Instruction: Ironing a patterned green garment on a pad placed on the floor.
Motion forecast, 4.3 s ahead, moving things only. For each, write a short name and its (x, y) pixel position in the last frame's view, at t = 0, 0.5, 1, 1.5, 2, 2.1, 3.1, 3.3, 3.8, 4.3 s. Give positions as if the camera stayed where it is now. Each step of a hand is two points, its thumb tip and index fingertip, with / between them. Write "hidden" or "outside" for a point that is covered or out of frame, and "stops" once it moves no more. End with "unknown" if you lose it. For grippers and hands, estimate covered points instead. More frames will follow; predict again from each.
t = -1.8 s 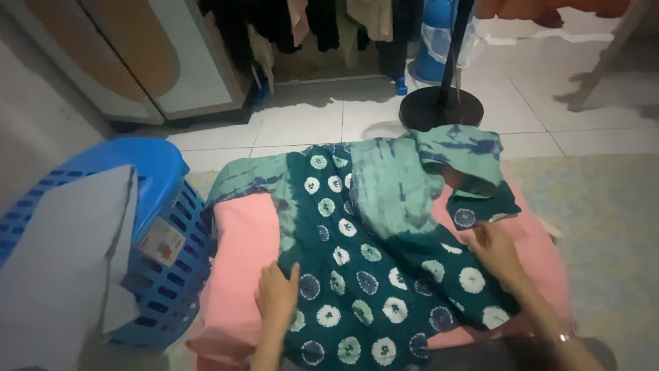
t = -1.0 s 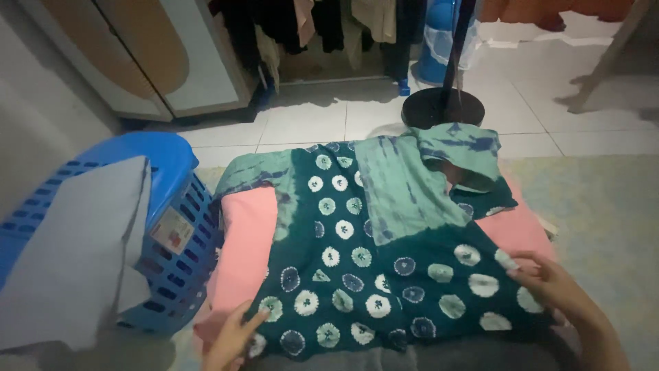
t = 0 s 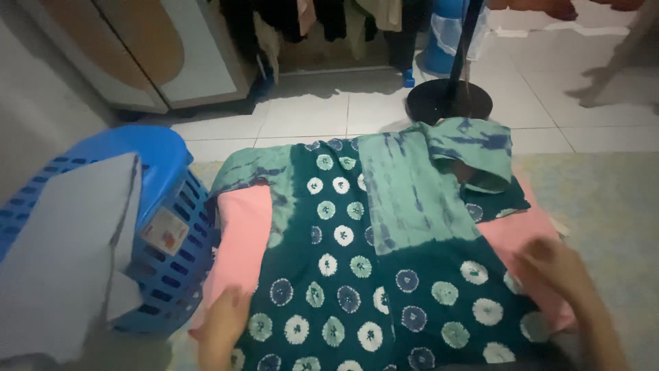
left hand: (247, 291)/(238, 291) (283, 221)/(274, 207) (374, 249)/(358, 221) (380, 250)/(368, 226) (381, 252)/(369, 228) (382, 254)/(370, 228) (403, 327)/(386, 286) (390, 337)/(380, 295) (384, 337)/(382, 290) (362, 267)/(359, 252)
right hand: (524, 262)/(526, 255) (461, 198)/(470, 186) (530, 160)/(530, 157) (481, 185)/(485, 192) (604, 97)/(607, 93) (589, 123)/(605, 108) (495, 277)/(511, 253) (456, 309)/(466, 289) (384, 362)/(381, 336) (401, 277)/(405, 269)

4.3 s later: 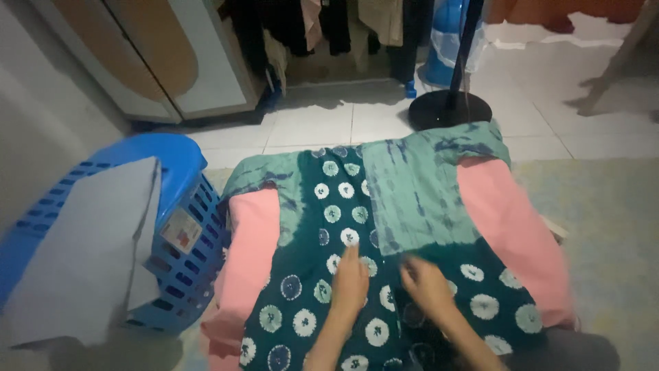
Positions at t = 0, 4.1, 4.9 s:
left hand: (364, 263)/(361, 249) (353, 245)/(342, 225) (353, 262)/(343, 238)

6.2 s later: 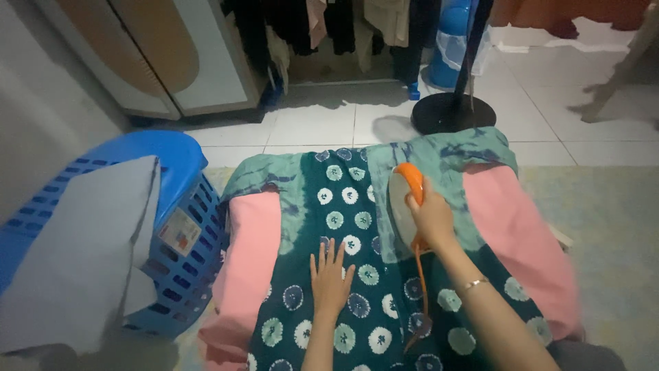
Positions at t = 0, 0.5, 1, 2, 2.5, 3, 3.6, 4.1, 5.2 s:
orange and white iron: (409, 208) (413, 245) (410, 231) (418, 249) (425, 204) (432, 214) (422, 239) (414, 216) (408, 238)
right hand: (409, 196)/(424, 176) (413, 232)/(429, 210) (409, 220)/(426, 198) (419, 236)/(436, 217) (426, 195)/(445, 176) (432, 203)/(450, 185) (425, 229)/(442, 206) (415, 206)/(429, 183) (408, 226)/(424, 203)

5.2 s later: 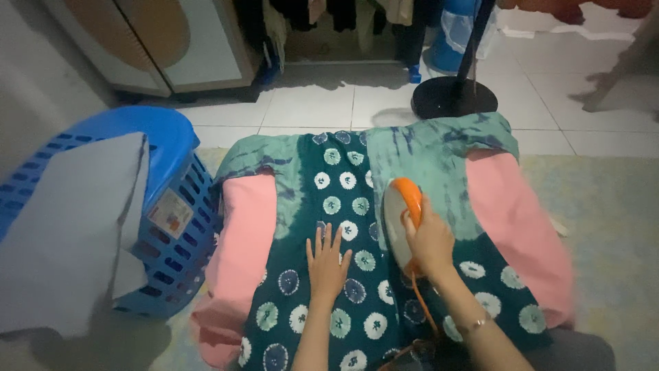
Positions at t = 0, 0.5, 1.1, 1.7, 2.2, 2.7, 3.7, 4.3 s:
orange and white iron: (406, 227) (403, 218) (399, 200) (402, 221) (407, 228) (407, 195) (410, 209) (408, 201)
right hand: (406, 215)/(423, 192) (405, 208)/(421, 185) (401, 192)/(415, 172) (404, 210)/(420, 190) (408, 214)/(422, 197) (407, 183)/(424, 172) (412, 199)/(428, 188) (410, 191)/(426, 178)

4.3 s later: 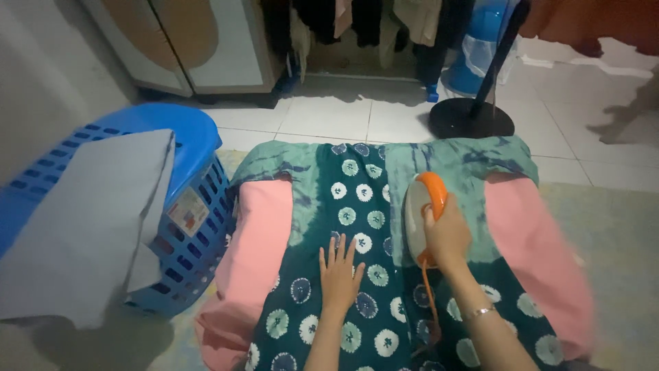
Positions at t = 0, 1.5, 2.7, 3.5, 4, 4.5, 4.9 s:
orange and white iron: (426, 220) (371, 289) (355, 294) (357, 276) (353, 250) stops
left hand: (362, 264)/(353, 238) (341, 273)/(332, 257) (364, 277)/(335, 248) (368, 262)/(353, 231) (362, 234)/(344, 207) (360, 237)/(340, 209) (360, 231)/(341, 203)
right hand: (428, 209)/(445, 198) (385, 266)/(380, 262) (457, 301)/(462, 281) stops

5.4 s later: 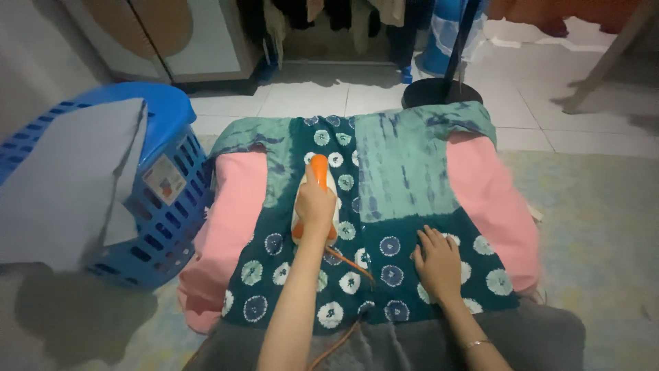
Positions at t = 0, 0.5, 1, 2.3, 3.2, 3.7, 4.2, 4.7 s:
orange and white iron: (316, 200) (322, 223) (320, 203) (324, 211) (328, 209) (332, 224) (329, 212) (330, 218)
left hand: (323, 187)/(308, 163) (329, 210)/(313, 182) (327, 193)/(310, 167) (333, 200)/(314, 172) (334, 197)/(315, 174) (339, 215)/(319, 186) (334, 202)/(314, 177) (338, 208)/(317, 183)

